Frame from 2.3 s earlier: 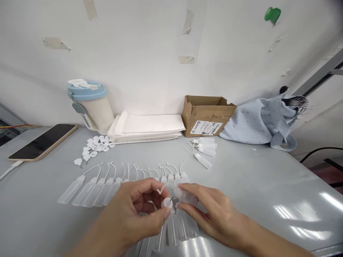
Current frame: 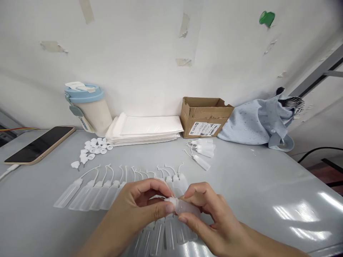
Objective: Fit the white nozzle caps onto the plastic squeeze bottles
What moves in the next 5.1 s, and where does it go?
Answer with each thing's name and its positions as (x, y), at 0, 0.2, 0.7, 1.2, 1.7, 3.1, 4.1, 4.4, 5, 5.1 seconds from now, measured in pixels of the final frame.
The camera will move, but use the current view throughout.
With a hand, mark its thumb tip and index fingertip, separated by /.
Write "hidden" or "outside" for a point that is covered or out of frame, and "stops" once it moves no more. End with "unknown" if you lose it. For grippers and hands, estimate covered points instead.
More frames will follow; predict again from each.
translucent squeeze bottle: (189, 208) (189, 210) (188, 207) (192, 215) (186, 205) (201, 168) (206, 163) (200, 163) stops
white nozzle cap: (172, 204) (172, 206) (172, 203) (175, 212) (169, 204) (186, 166) (196, 157) stops
white nozzle cap: (75, 165) (75, 165) (75, 165) (75, 165) (75, 165) (75, 165) (75, 165) (76, 164) (81, 151) (89, 151)
left hand: (174, 204)/(170, 201) (174, 207)/(173, 204) (175, 203)/(172, 202) (176, 216)/(181, 215) (175, 204)/(174, 214) (153, 182)/(156, 181) (70, 160)/(65, 161) (79, 161)/(76, 166) (87, 151)/(82, 151) (95, 151)/(91, 150)
right hand: (183, 214)/(186, 203) (181, 213)/(186, 201) (183, 214)/(185, 203) (184, 199)/(183, 197) (184, 209)/(177, 212) (196, 167)/(190, 168) (201, 162)/(198, 165) (195, 174)/(189, 174) (193, 200)/(177, 173) (191, 199)/(176, 173)

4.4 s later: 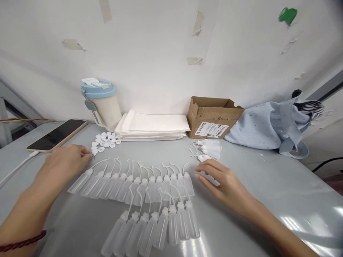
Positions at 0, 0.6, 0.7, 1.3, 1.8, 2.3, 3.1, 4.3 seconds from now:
translucent squeeze bottle: (189, 185) (189, 185) (189, 185) (197, 184) (191, 194) (188, 190) (184, 184) (187, 199)
white nozzle cap: (89, 155) (96, 142) (104, 141) (161, 177) (171, 187) (171, 187) (169, 185) (176, 197)
left hand: (90, 153)/(87, 157) (98, 144)/(93, 144) (105, 144)/(101, 143) (162, 180)/(165, 175) (175, 190)/(175, 185) (174, 187)/(177, 186) (173, 189)/(171, 188) (180, 200)/(187, 199)
right hand: (201, 173)/(194, 173) (197, 199)/(182, 171) (195, 197)/(181, 171) (199, 201)/(190, 166) (205, 211)/(182, 179) (200, 196)/(185, 183) (191, 187)/(179, 178) (184, 204)/(176, 190)

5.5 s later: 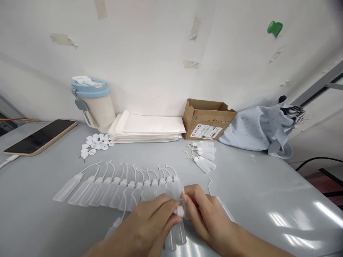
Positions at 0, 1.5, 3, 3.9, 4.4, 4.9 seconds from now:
translucent squeeze bottle: (189, 209) (184, 190) hidden hidden hidden hidden
white nozzle cap: (180, 211) (173, 196) hidden hidden hidden hidden
translucent squeeze bottle: (226, 210) (226, 210) (226, 210) (220, 202) (193, 195) (183, 209)
white nozzle cap: (84, 154) (84, 154) (88, 150) (94, 142) (164, 186) (170, 185)
left hand: (174, 216)/(183, 215) (171, 204)/(175, 198) (97, 148)/(90, 153) (101, 140)/(94, 143) (161, 187)/(162, 181) (174, 188)/(172, 183)
right hand: (185, 197)/(181, 202) (187, 183)/(182, 193) (222, 193)/(225, 194) (226, 205)/(221, 209) (195, 194)/(183, 179) (184, 206)/(168, 189)

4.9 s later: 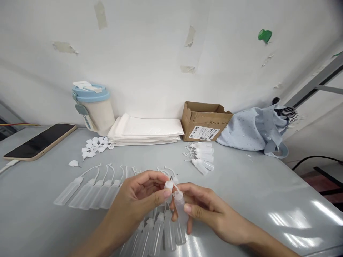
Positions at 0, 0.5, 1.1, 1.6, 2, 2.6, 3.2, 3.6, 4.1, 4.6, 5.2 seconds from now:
translucent squeeze bottle: (181, 208) (181, 207) (183, 197) (187, 205) (186, 202) (191, 206) (192, 209) (184, 196) (189, 196) (187, 202) (189, 195)
white nozzle cap: (169, 186) (174, 189) (171, 195) (174, 204) (174, 201) (177, 205) (177, 206) (170, 195) (173, 197) (172, 202) (175, 198)
left hand: (173, 188)/(170, 184) (174, 193)/(172, 193) (174, 199)/(174, 199) (179, 202)/(176, 208) (178, 203)/(175, 208) (178, 204)/(178, 215) (178, 210)/(177, 213) (174, 191)/(167, 215) (175, 199)/(174, 212) (170, 198)/(167, 222) (172, 206)/(177, 206)
right hand: (183, 206)/(167, 190) (181, 205)/(167, 203) (184, 194)/(175, 194) (181, 207)/(175, 205) (183, 210)/(174, 200) (183, 215)/(180, 209) (182, 213)/(182, 208) (187, 202)/(178, 192) (189, 200)/(179, 195) (191, 205)/(179, 195) (187, 196)/(179, 196)

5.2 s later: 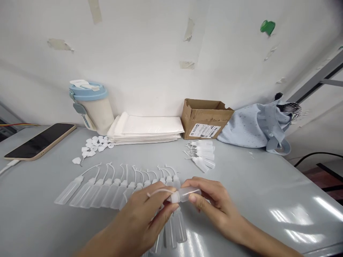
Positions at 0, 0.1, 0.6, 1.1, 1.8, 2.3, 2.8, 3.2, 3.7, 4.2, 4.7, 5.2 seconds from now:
translucent squeeze bottle: (189, 193) (190, 195) (188, 194) (189, 204) (186, 199) (208, 150) (212, 154) hidden hidden hidden hidden hidden
white nozzle cap: (175, 197) (175, 197) (175, 198) (175, 204) (178, 203) (199, 150) (202, 151) hidden hidden hidden hidden hidden
translucent squeeze bottle: (180, 226) (180, 226) (180, 226) (180, 226) (180, 226) (180, 226) (180, 226) (180, 226) (180, 226) (186, 230) (189, 210) (184, 217)
white nozzle cap: (77, 161) (77, 161) (77, 161) (77, 161) hidden hidden (77, 160) (79, 160) (80, 161) (104, 170) (162, 192) (166, 201)
left hand: (172, 204)/(178, 204) (174, 200)/(174, 214) (172, 205)/(175, 206) (174, 204)/(171, 226) (177, 206)/(172, 208) (109, 155)/(108, 154) (76, 156)/(78, 156) (80, 156)/(80, 157) (81, 158)/(80, 163) unknown
right hand: (187, 194)/(179, 195) (190, 198)/(180, 192) (187, 190)/(182, 199) (192, 209)/(180, 201) (183, 188)/(196, 205) (210, 148)/(207, 145) (209, 150)/(208, 147) (195, 193)/(190, 190) outside/(175, 209) outside/(179, 214) (185, 233)/(181, 192) outside/(174, 200)

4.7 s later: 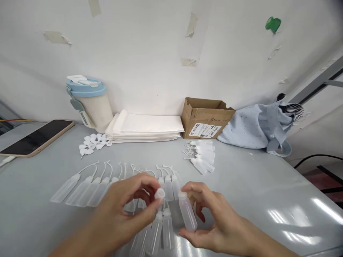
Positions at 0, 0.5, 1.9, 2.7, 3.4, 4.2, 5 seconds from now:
translucent squeeze bottle: (188, 213) (183, 223) (193, 218) (191, 211) (189, 210) (189, 216) (185, 222)
white nozzle cap: (160, 194) (163, 205) (174, 218) (172, 210) (175, 211) (177, 216) (176, 224)
left hand: (160, 198)/(159, 192) (170, 205)/(175, 208) (183, 215)/(178, 222) (173, 216)/(179, 220) (175, 211)/(178, 211) (177, 217)/(185, 225) (182, 220)/(183, 221)
right hand: (183, 235)/(179, 193) outside/(173, 202) (184, 220)/(180, 216) (182, 214)/(179, 206) (179, 206)/(182, 209) (180, 223)/(176, 218) (184, 216)/(188, 235)

